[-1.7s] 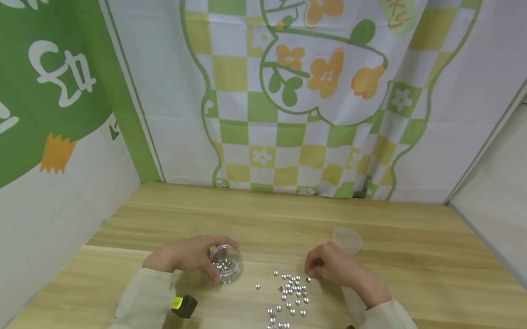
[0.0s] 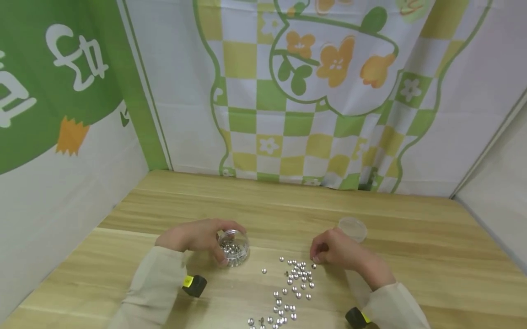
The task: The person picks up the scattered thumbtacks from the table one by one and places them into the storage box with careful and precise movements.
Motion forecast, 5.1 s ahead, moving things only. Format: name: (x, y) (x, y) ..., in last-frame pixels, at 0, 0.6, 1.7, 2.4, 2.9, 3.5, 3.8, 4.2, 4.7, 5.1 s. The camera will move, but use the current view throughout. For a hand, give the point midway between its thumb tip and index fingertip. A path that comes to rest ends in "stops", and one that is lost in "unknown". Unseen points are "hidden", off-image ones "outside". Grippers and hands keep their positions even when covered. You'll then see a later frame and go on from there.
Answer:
clear round storage box: (233, 248) (233, 247) (234, 248) (253, 250) stops
silver thumbtack: (314, 266) (314, 266) (314, 266) (314, 266) (314, 266) (314, 266) (314, 266) (293, 253) (270, 239) hidden
left hand: (230, 246) (230, 245) (232, 244) (253, 247) stops
right hand: (305, 257) (304, 257) (304, 257) (259, 240) (258, 234) (301, 249) (308, 261) (312, 256) (264, 238) (266, 235)

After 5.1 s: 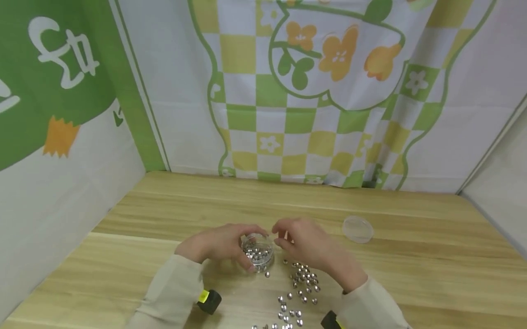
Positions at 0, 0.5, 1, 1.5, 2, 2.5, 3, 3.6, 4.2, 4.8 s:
silver thumbtack: hidden (309, 266) (307, 265) (287, 254) (268, 243) hidden hidden hidden hidden hidden
silver thumbtack: (286, 261) (286, 261) (286, 261) (286, 261) (286, 261) (286, 261) (277, 250) (267, 237) hidden hidden
right hand: (268, 237) (305, 259) (304, 262) (301, 256) (261, 242) (283, 253) (282, 252) (261, 237) (286, 245) (297, 260)

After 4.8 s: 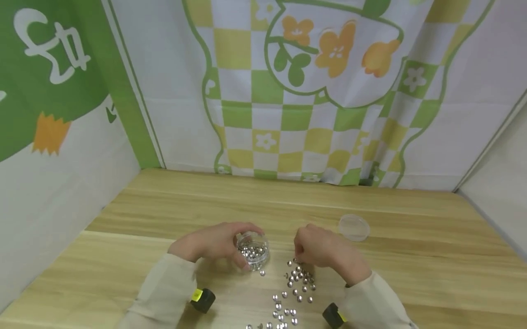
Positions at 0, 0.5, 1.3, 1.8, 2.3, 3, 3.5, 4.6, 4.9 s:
silver thumbtack: (297, 261) (288, 240) hidden hidden hidden hidden hidden hidden hidden
silver thumbtack: hidden hidden (295, 260) (294, 260) (265, 238) hidden hidden hidden hidden
right hand: (292, 259) (281, 241) (288, 249) (289, 252) (259, 237) (281, 258) (284, 255) (265, 254) (256, 273)

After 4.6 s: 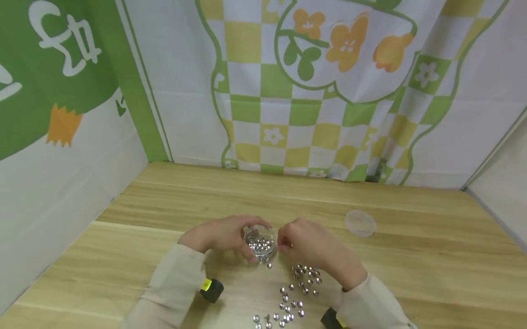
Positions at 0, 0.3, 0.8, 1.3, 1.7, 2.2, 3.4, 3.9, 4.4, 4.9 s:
silver thumbtack: hidden hidden hidden hidden hidden (294, 268) (294, 268) (294, 268) (293, 267) (281, 248)
right hand: (272, 248) (263, 267) (263, 268) (268, 253) (259, 236) (290, 251) (270, 231) (273, 237) (286, 266) (292, 252)

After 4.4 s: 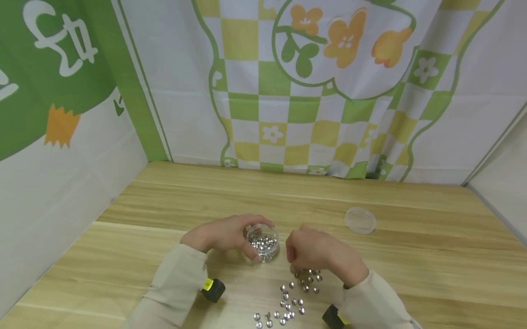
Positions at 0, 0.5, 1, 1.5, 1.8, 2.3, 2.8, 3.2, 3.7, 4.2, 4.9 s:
silver thumbtack: (292, 265) (280, 246) (268, 228) hidden hidden hidden hidden hidden hidden hidden hidden
silver thumbtack: hidden hidden hidden (308, 261) (307, 260) (291, 239) (266, 231) hidden hidden hidden hidden
silver thumbtack: hidden hidden hidden hidden hidden hidden hidden hidden (298, 264) (286, 234) hidden
right hand: (286, 264) (291, 250) (261, 227) (293, 245) (304, 258) (289, 241) (260, 232) (276, 242) (295, 259) (282, 236) (264, 231)

